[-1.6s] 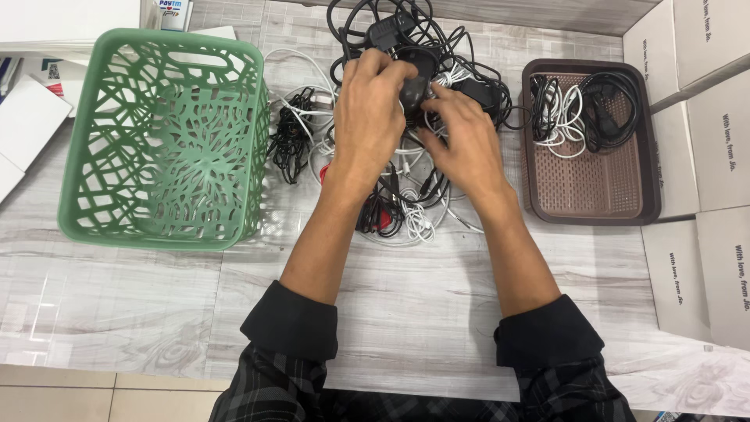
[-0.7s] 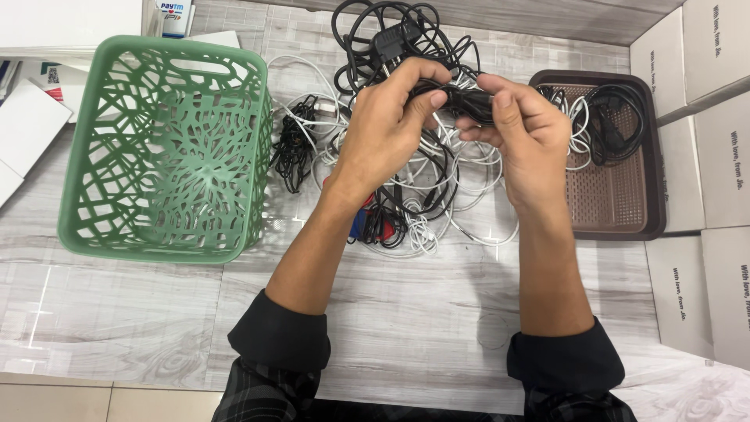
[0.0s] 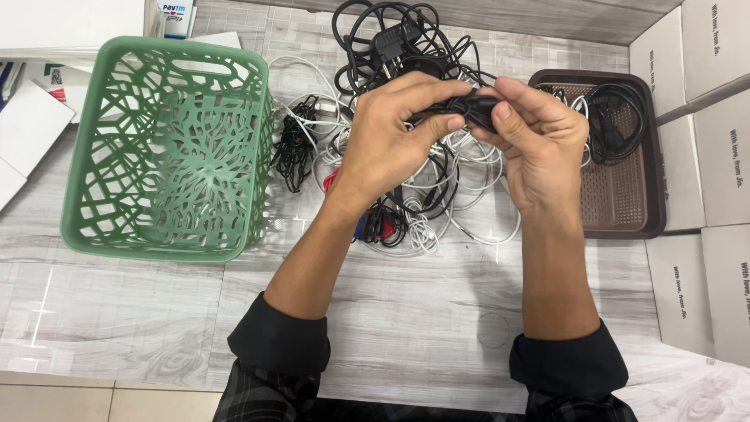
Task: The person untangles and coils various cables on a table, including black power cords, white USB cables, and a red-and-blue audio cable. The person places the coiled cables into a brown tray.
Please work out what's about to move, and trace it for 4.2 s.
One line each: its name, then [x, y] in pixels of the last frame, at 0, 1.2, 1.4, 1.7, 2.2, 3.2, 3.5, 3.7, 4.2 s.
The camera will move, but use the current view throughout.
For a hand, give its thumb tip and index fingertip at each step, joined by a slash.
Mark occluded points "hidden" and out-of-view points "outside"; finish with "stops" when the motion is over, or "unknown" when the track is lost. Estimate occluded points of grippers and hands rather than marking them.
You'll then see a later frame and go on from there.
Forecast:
black USB cable: [466, 110] [470, 107] [464, 109] [462, 107] [459, 84] [456, 124] [459, 120] [454, 117] [467, 117]
left hand: [463, 124]/[468, 85] [453, 92]/[464, 88] [439, 86]/[445, 95] [433, 83]/[451, 82] [430, 89]/[433, 52] [439, 105]/[440, 81] [437, 96]/[437, 72] [432, 92]/[436, 73] [436, 104]/[444, 74]
right hand: [499, 104]/[500, 82] [509, 96]/[500, 86] [511, 101]/[499, 93] [506, 97]/[494, 89] [493, 105]/[493, 80] [463, 112]/[472, 113] [484, 105]/[479, 107] [471, 105]/[471, 109] [508, 98]/[494, 99]

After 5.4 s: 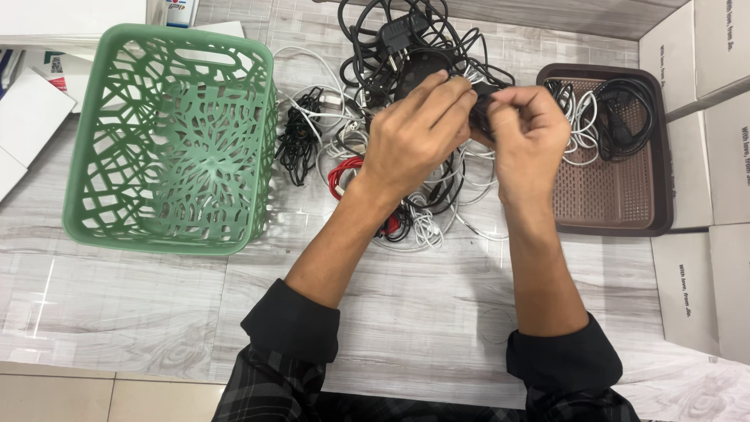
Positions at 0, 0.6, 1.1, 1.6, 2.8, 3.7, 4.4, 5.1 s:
black USB cable: [480, 114] [474, 100] [605, 56] [590, 108] [503, 114] [489, 103] [502, 110] [504, 91]
left hand: [462, 113]/[466, 91] [363, 46]/[378, 39] [264, 16]/outside [374, 70]/[333, 22] [482, 141]/[493, 128] [466, 109]/[478, 95] [477, 132]/[471, 113] [473, 112]/[463, 100]
right hand: [498, 97]/[495, 94] [507, 91]/[509, 81] [622, 73]/[642, 64] [708, 90]/[613, 66] [485, 123]/[497, 62] [517, 95]/[512, 81] [532, 88]/[517, 62] [503, 98]/[494, 72]

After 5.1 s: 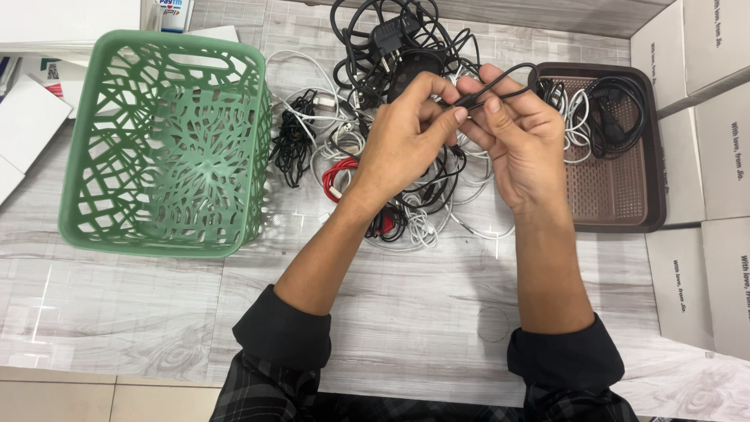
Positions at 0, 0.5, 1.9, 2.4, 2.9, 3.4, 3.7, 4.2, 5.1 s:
black USB cable: [492, 90] [515, 90] [488, 92] [496, 85] [565, 76] [467, 102] [459, 106] [478, 103] [480, 90]
left hand: [462, 111]/[452, 100] [475, 128]/[466, 109] [469, 127]/[486, 71] [473, 135]/[480, 76] [461, 125]/[424, 139] [443, 97]/[466, 81] [450, 103]/[465, 83] [460, 103]/[440, 136] [433, 91]/[450, 108]
right hand: [491, 97]/[482, 71] [526, 87]/[515, 79] [488, 103]/[469, 111] [502, 98]/[487, 87] [567, 77]/[555, 84] [476, 106]/[463, 97] [458, 124]/[451, 102] [491, 93]/[471, 103] [487, 99]/[475, 87]

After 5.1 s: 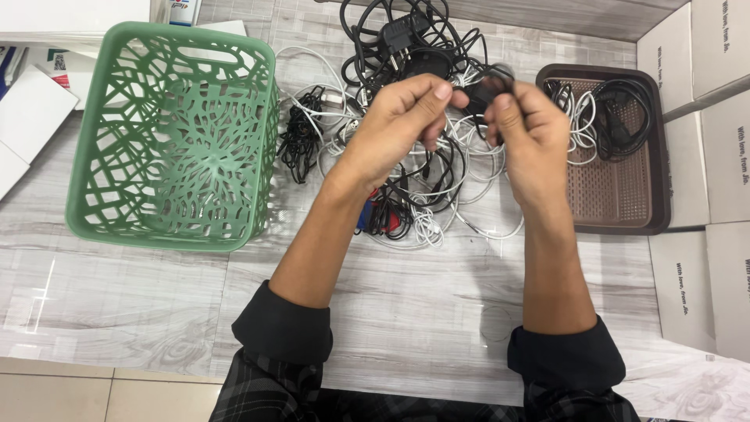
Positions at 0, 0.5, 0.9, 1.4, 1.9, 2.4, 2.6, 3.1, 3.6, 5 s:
black USB cable: [492, 89] [482, 109] [523, 99] [560, 81] [513, 88] [474, 95] [475, 95] [485, 101] [475, 101] [529, 87]
left hand: [446, 89]/[461, 106] [468, 103]/[470, 116] [479, 126]/[468, 148] [476, 123]/[481, 135] [475, 113]/[483, 100] [466, 94]/[456, 95] [460, 95]/[460, 101] [468, 128]/[479, 107] [456, 93]/[463, 96] [434, 78]/[433, 63]
right hand: [498, 98]/[486, 86] [476, 117]/[474, 112] [531, 88]/[518, 92] [572, 78]/[546, 80] [509, 94]/[492, 78] [476, 112]/[468, 91] [467, 113]/[457, 93] [483, 104]/[483, 100] [463, 116]/[451, 105] [521, 90]/[511, 97]

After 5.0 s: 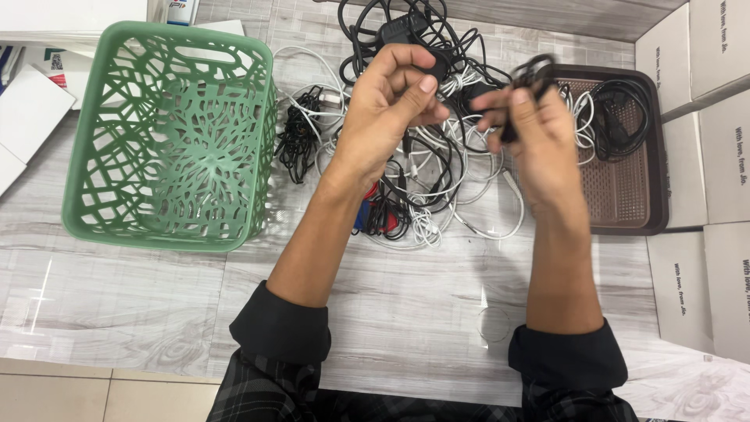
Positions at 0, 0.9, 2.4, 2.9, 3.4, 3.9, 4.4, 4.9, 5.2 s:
black USB cable: [527, 87] [499, 97] [467, 122] [484, 107] [474, 115] [482, 104] [479, 101] [475, 99] [452, 128]
left hand: [432, 78]/[431, 63] [449, 116]/[469, 90] [465, 105]/[452, 115] [460, 98]/[447, 126] [460, 88]/[445, 128] [455, 101]/[450, 95] [446, 106]/[457, 76] [444, 83]/[454, 77] [469, 119]/[474, 104]
right hand: [520, 90]/[509, 96] [494, 101]/[479, 109] [456, 137]/[444, 145] [481, 111]/[470, 120] [468, 125]/[459, 124] [483, 109]/[469, 93] [484, 107]/[471, 83] [469, 109]/[464, 89] [435, 152]/[440, 139]

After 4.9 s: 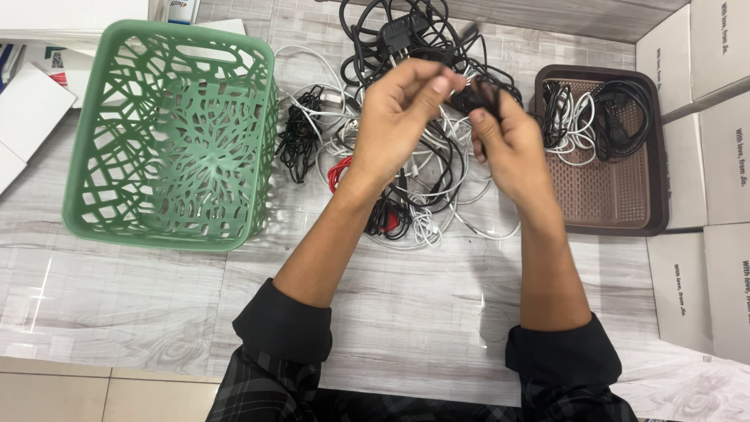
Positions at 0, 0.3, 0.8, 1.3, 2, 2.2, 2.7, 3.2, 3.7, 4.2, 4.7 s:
black USB cable: [476, 98] [453, 127] [439, 123] [499, 96] [487, 105] [485, 107] [478, 105] [466, 105] [480, 118] [565, 97] [585, 103]
left hand: [445, 82]/[455, 77] [470, 118]/[475, 104] [434, 100]/[439, 105] [461, 114]/[453, 114] [478, 106]/[453, 79] [481, 115]/[481, 69] [477, 111]/[472, 106] [467, 103]/[454, 55] [475, 117]/[491, 78] [466, 101]/[468, 65] [448, 82]/[456, 60]
right hand: [470, 109]/[464, 89] [436, 152]/[440, 139] [436, 137]/[447, 128] [526, 88]/[505, 80] [508, 88]/[482, 90] [506, 90]/[484, 87] [493, 86]/[476, 74] [471, 108]/[472, 75] [493, 99]/[485, 86] [578, 83]/[586, 69] [583, 104]/[604, 85]

